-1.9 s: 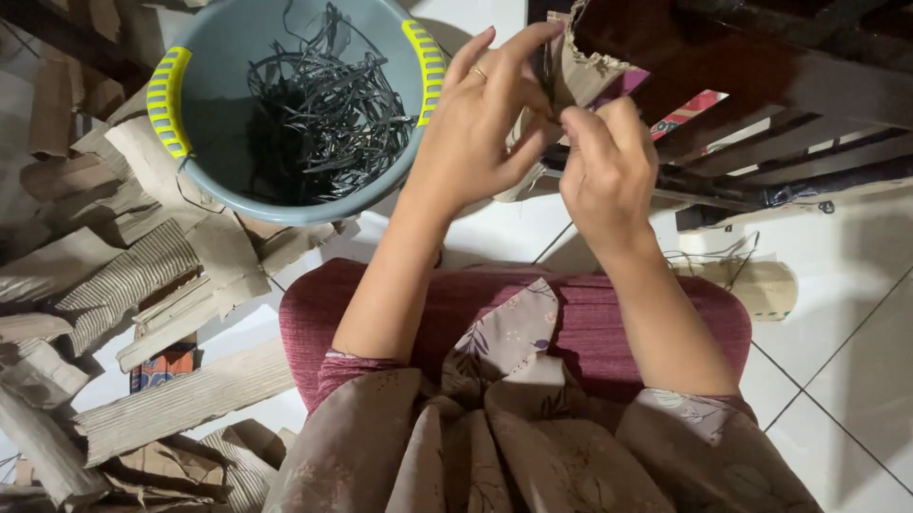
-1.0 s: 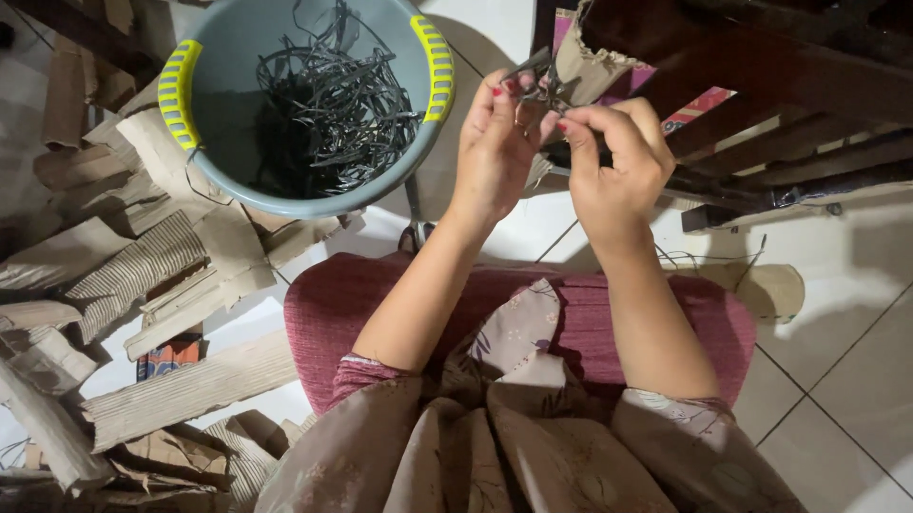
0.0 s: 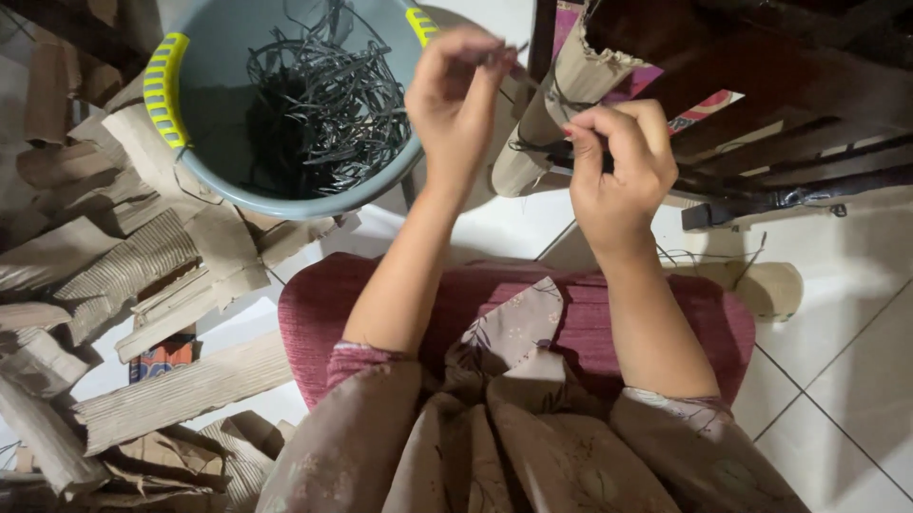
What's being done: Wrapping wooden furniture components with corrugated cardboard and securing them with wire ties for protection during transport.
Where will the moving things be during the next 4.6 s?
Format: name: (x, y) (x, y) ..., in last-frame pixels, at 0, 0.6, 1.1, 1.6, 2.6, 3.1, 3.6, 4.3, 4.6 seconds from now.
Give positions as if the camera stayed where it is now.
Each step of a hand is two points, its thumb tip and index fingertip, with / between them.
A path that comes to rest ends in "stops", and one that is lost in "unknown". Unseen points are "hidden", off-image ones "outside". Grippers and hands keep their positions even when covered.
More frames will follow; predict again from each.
dark grey plastic tie: (553, 91) (561, 78) (549, 60) (534, 114) (561, 86) (545, 92) (552, 100) (554, 82) (554, 90)
left hand: (499, 52)/(492, 48) (536, 5)/(515, 3) (524, 74)/(535, 68) (543, 94)/(540, 95) (553, 81)/(545, 88) (530, 70)/(537, 56) (546, 75)/(546, 62) (544, 94)/(551, 42) (546, 104)/(526, 62)
right hand: (580, 116)/(579, 119) (578, 133)/(566, 144) (574, 118)/(568, 130) (567, 135)/(562, 142) (561, 103)/(571, 107) (549, 105)/(566, 99) (564, 115)/(571, 110) (564, 111)/(563, 98) (573, 105)/(569, 95)

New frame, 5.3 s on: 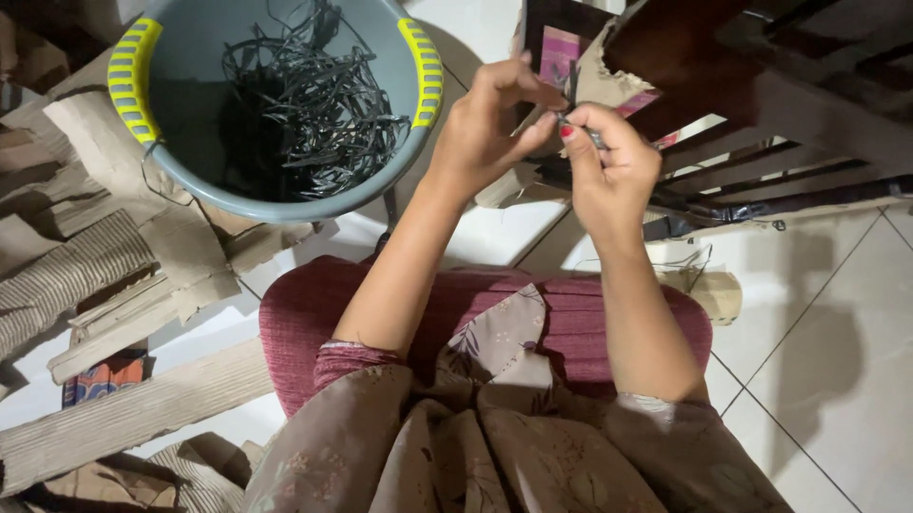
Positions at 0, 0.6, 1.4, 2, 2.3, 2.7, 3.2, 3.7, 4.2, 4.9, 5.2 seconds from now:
dark grey plastic tie: (568, 108) (566, 102) (565, 121) (565, 104) (555, 96) (586, 106) (583, 118) (574, 109) (565, 96) (566, 96) (569, 88)
left hand: (559, 120)/(531, 89) (538, 112)/(540, 90) (553, 111)/(565, 106) (544, 94)/(553, 92) (550, 85)/(559, 82) (576, 115)/(568, 103) (567, 120)/(572, 116) (569, 102)/(567, 106) (564, 123)/(552, 62) (553, 124)/(545, 72) (553, 106)/(554, 82)
right hand: (573, 124)/(569, 122) (575, 120)/(577, 110) (580, 129)/(578, 121) (596, 120)/(599, 112) (600, 130)/(593, 135) (587, 142)/(585, 154) (578, 108)/(585, 116) (576, 121)/(576, 115) (580, 117)/(578, 104) (583, 115)/(571, 109) (581, 115)/(571, 113)

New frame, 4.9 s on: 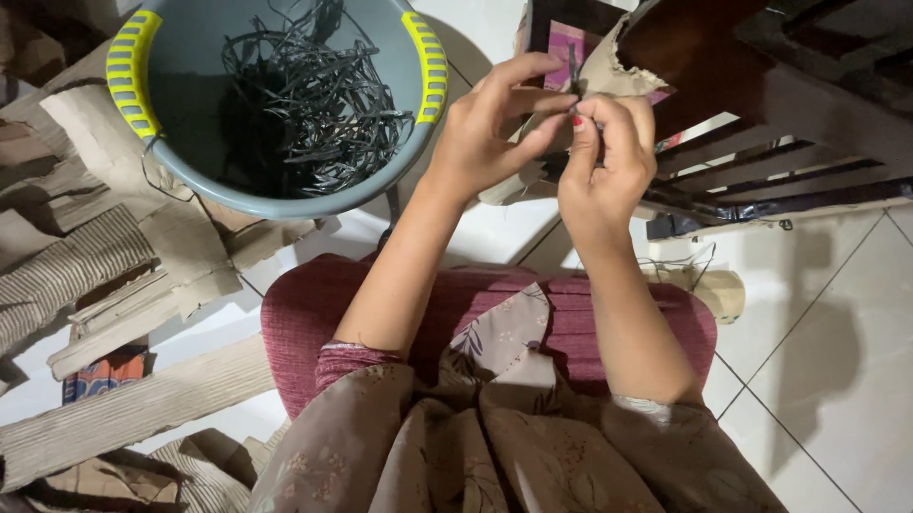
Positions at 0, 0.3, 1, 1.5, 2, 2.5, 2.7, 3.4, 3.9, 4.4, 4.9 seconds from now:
dark grey plastic tie: (575, 94) (577, 86) (584, 113) (598, 110) stops
dark grey plastic tie: hidden hidden hidden hidden hidden hidden (360, 107) (447, 179) (526, 233) (526, 231) (527, 210)
left hand: (560, 122)/(552, 69) (560, 104)/(562, 80) (499, 123)/(512, 92) (406, 230)/(409, 206) (328, 124)/(322, 98) (298, 92)/(297, 68) (296, 96)/(298, 73) (444, 165)/(434, 124) (520, 235)/(513, 240) (516, 229)/(516, 232) (528, 262)/(533, 258)
right hand: (591, 113)/(578, 107) (589, 113)/(578, 111) (586, 161)/(592, 150) (472, 239)/(465, 230) (411, 198)/(395, 193) (389, 121)/(382, 126) (375, 107)/(358, 108) (451, 192)/(459, 178) (539, 237)/(536, 232) (531, 235)/(529, 227) (525, 206)/(519, 215)

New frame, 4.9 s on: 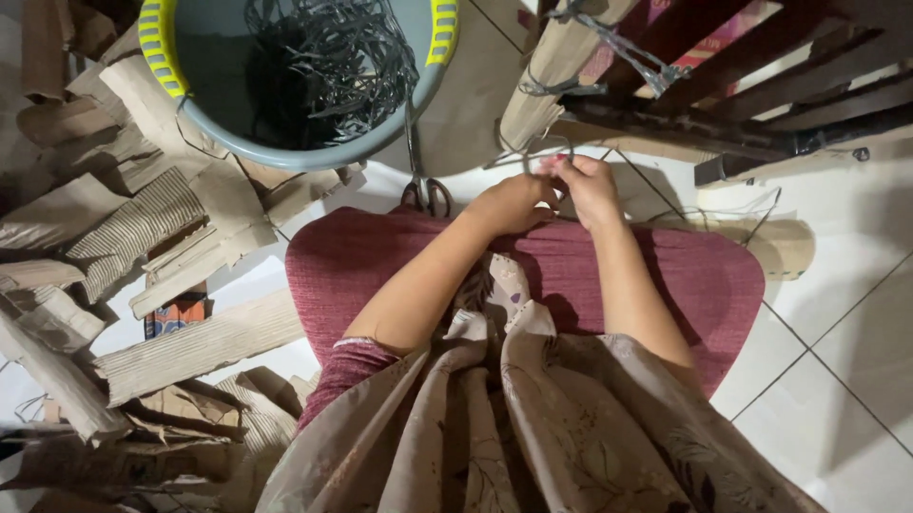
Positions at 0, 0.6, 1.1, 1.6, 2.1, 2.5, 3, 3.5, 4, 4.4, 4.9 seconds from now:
dark grey plastic tie: (549, 160) (537, 178) (547, 172) (534, 176) (577, 156) (624, 149) (573, 146) (553, 138) (534, 116) (526, 140) (534, 151)
left hand: (550, 215)/(556, 210) (535, 166)/(537, 166) (516, 161)/(515, 160) (513, 160)/(510, 160) (493, 140)/(494, 135) (492, 136)/(484, 129) (480, 140)/(472, 119) (505, 120)/(500, 121) (474, 119)/(477, 114) (498, 178)/(508, 176) (538, 172)/(545, 173)
right hand: (547, 155)/(541, 165) (543, 192)/(539, 192) (587, 197)/(576, 201) (559, 195)/(566, 186) (625, 186)/(619, 185) (630, 169)/(625, 166) (593, 141)/(593, 141) (584, 136)/(600, 131) (572, 137)/(574, 127) (556, 156)/(550, 150) (557, 193)/(553, 195)

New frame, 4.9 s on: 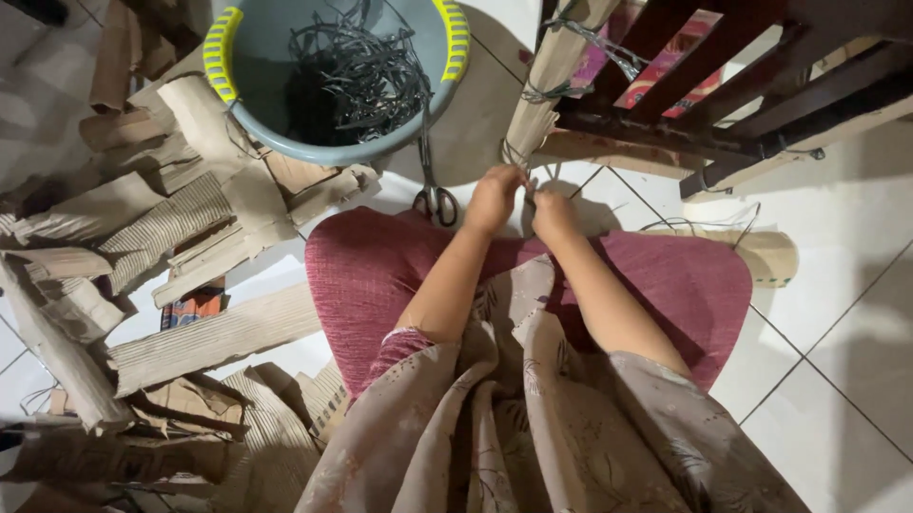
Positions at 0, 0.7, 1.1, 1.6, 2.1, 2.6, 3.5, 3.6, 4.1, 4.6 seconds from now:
dark grey plastic tie: (519, 162) (516, 158) (511, 154) (510, 161) (515, 150) (510, 150) (513, 144) (515, 144) (523, 148) (525, 152)
left hand: (522, 179)/(529, 180) (518, 168)/(517, 163) (507, 151)/(507, 147) (512, 183)/(513, 180) (485, 145)/(494, 143) (496, 143)/(498, 137) (511, 145)/(508, 153) (508, 145)/(511, 152) (521, 152)/(519, 154) (525, 151)/(523, 151)
right hand: (541, 203)/(539, 205) (519, 172)/(524, 156) (521, 171)/(514, 175) (521, 176)/(516, 173) (541, 175)/(533, 175) (520, 173)/(513, 179) (535, 165)/(528, 162) (539, 169)/(533, 168) (537, 150)/(543, 165) (524, 164)/(521, 161)

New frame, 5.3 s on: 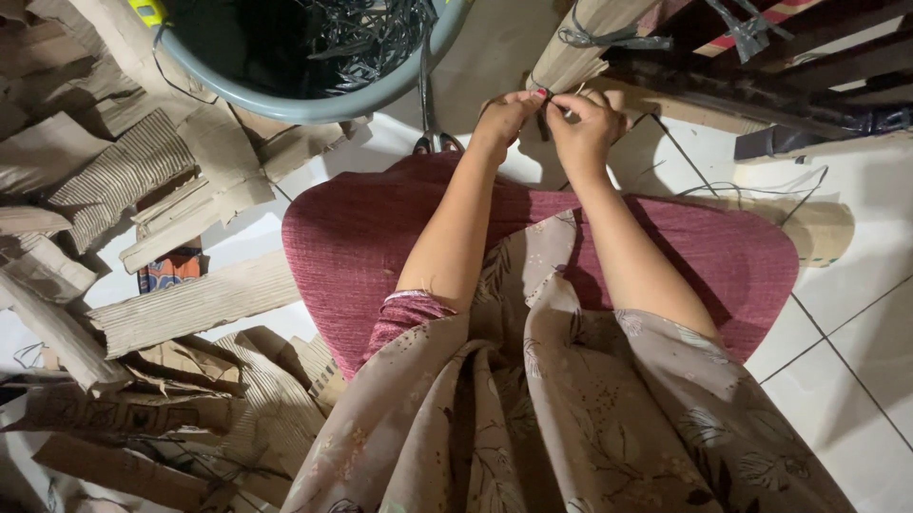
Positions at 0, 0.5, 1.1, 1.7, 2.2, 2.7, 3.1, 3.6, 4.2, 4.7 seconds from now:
dark wooden chair with cardboard-wrapped legs: (782, 48) (782, 48) (782, 48) (782, 48) (782, 48) (782, 48) (782, 48) (782, 48) outside outside
left hand: (542, 95)/(541, 97) (546, 96)/(547, 101) (539, 99)/(541, 102) (550, 97)/(550, 101) (524, 87)/(532, 87) (503, 91)/(507, 81) (477, 125)/(470, 114) (420, 178)/(405, 151) (474, 124)/(478, 107) (482, 132)/(485, 117)
right hand: (552, 104)/(550, 100) (552, 103)/(548, 98) (551, 99)/(550, 96) (549, 107)/(544, 96) (568, 107)/(561, 115) (595, 114)/(606, 99) (527, 167)/(525, 157) (478, 156)/(470, 150) outside (566, 22)/(653, 10)

